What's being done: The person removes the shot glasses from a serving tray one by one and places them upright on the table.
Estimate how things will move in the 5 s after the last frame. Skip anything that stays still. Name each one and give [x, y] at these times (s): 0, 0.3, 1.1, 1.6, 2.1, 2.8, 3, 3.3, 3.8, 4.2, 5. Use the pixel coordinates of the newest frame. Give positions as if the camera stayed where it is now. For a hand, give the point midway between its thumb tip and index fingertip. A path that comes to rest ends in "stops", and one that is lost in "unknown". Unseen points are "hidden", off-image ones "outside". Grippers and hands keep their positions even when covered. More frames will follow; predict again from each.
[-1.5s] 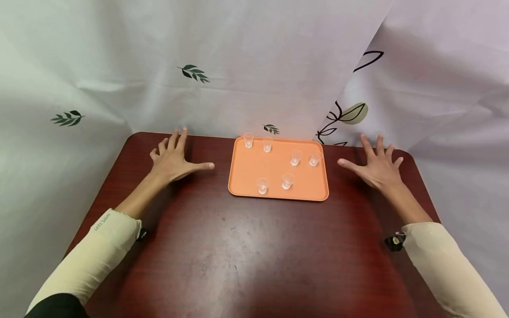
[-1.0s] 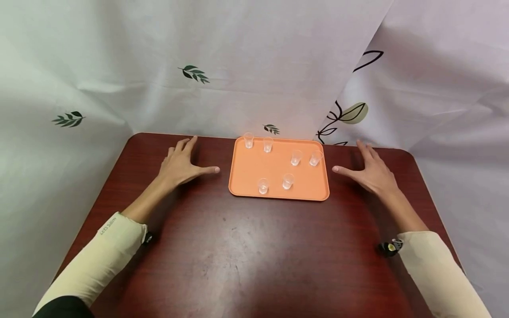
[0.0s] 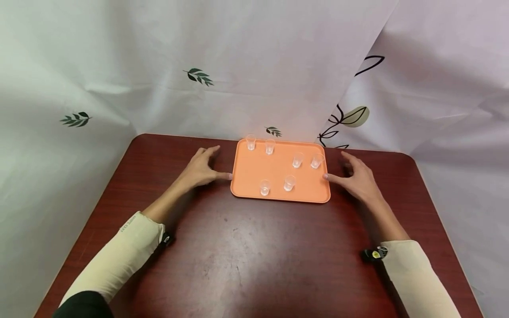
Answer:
clear shot glass: [317, 162] [317, 162] [317, 162] [317, 162] [317, 161] [326, 157] [331, 154] [335, 152] [340, 151] stops
left hand: [221, 160] [229, 163] [238, 169] stops
right hand: [332, 163] [328, 161] [320, 160] [316, 161] [315, 158] [323, 153] [329, 150] [335, 146] [340, 145] [340, 145] [344, 150]

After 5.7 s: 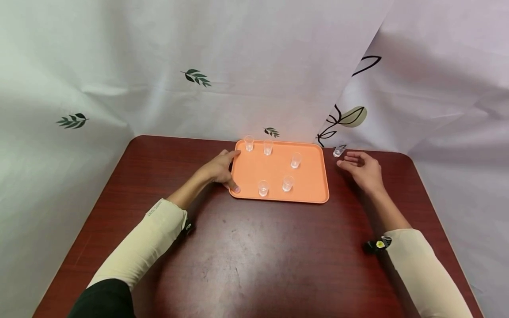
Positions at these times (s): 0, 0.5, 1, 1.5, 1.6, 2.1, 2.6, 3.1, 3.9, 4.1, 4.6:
clear shot glass: [296, 161] [296, 161] [296, 161] [296, 161] [296, 161] [296, 162] [303, 164] [320, 164] [346, 161] [352, 159] [356, 157]
right hand: [341, 157] [332, 159] [316, 160] [299, 162] [297, 162] [292, 160] [301, 161] [317, 160] [346, 157] [352, 156] [357, 152]

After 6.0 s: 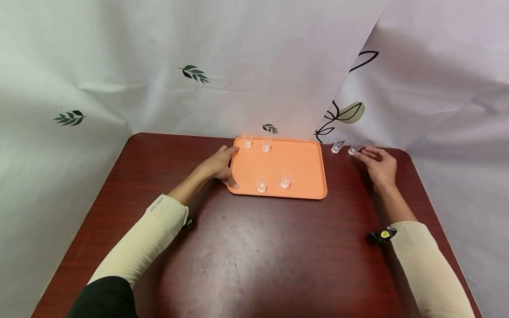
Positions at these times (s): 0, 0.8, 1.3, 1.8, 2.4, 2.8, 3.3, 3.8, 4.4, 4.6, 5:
clear shot glass: [286, 179] [286, 179] [286, 179] [286, 179] [286, 179] [286, 179] [287, 180] [288, 180] [298, 176] [305, 174] [315, 168]
right hand: [361, 151] [349, 158] [332, 162] [314, 168] [297, 176] [289, 178] [284, 178] [284, 178] [295, 175] [302, 172] [313, 164]

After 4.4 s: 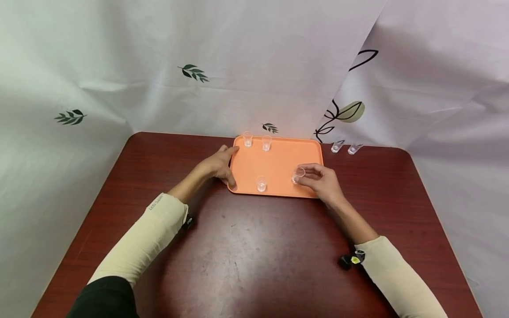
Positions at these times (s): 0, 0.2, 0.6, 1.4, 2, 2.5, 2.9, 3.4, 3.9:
clear shot glass: [298, 176] [305, 173] [315, 167] [338, 161] [354, 159] [365, 158] [367, 155] [368, 152] [369, 151]
right hand: [295, 174] [301, 171] [312, 163] [336, 157] [355, 154] [368, 153] [368, 151] [370, 147] [374, 152]

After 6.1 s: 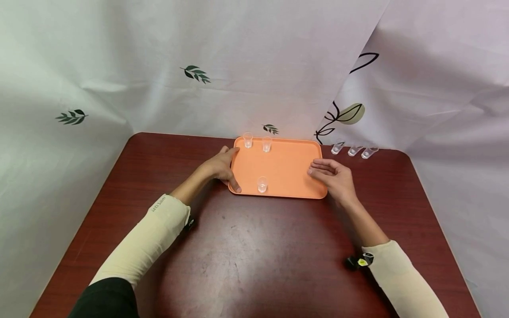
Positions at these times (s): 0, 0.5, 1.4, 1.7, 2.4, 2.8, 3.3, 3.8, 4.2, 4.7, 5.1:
clear shot glass: [262, 185] [262, 185] [263, 184] [263, 184] [285, 181] [303, 179] [325, 175] [344, 171] [356, 168] [368, 165] [371, 163]
right hand: [310, 166] [285, 173] [258, 183] [258, 183] [280, 179] [299, 175] [323, 170] [343, 167] [357, 163] [371, 160] [374, 158]

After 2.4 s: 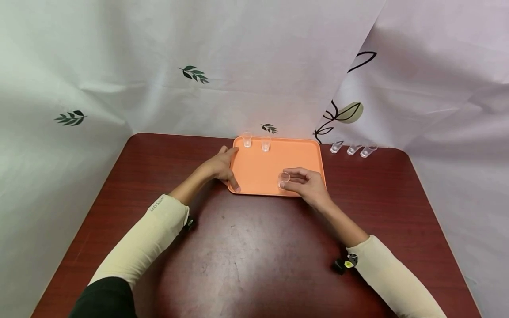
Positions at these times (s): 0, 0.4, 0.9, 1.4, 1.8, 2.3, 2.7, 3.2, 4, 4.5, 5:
clear shot glass: [284, 180] [302, 178] [324, 174] [343, 170] [355, 167] [367, 164] [370, 162] stops
right hand: [279, 178] [298, 175] [322, 170] [342, 166] [356, 162] [370, 159] [373, 157] [374, 159] [370, 167] [353, 167] [330, 161]

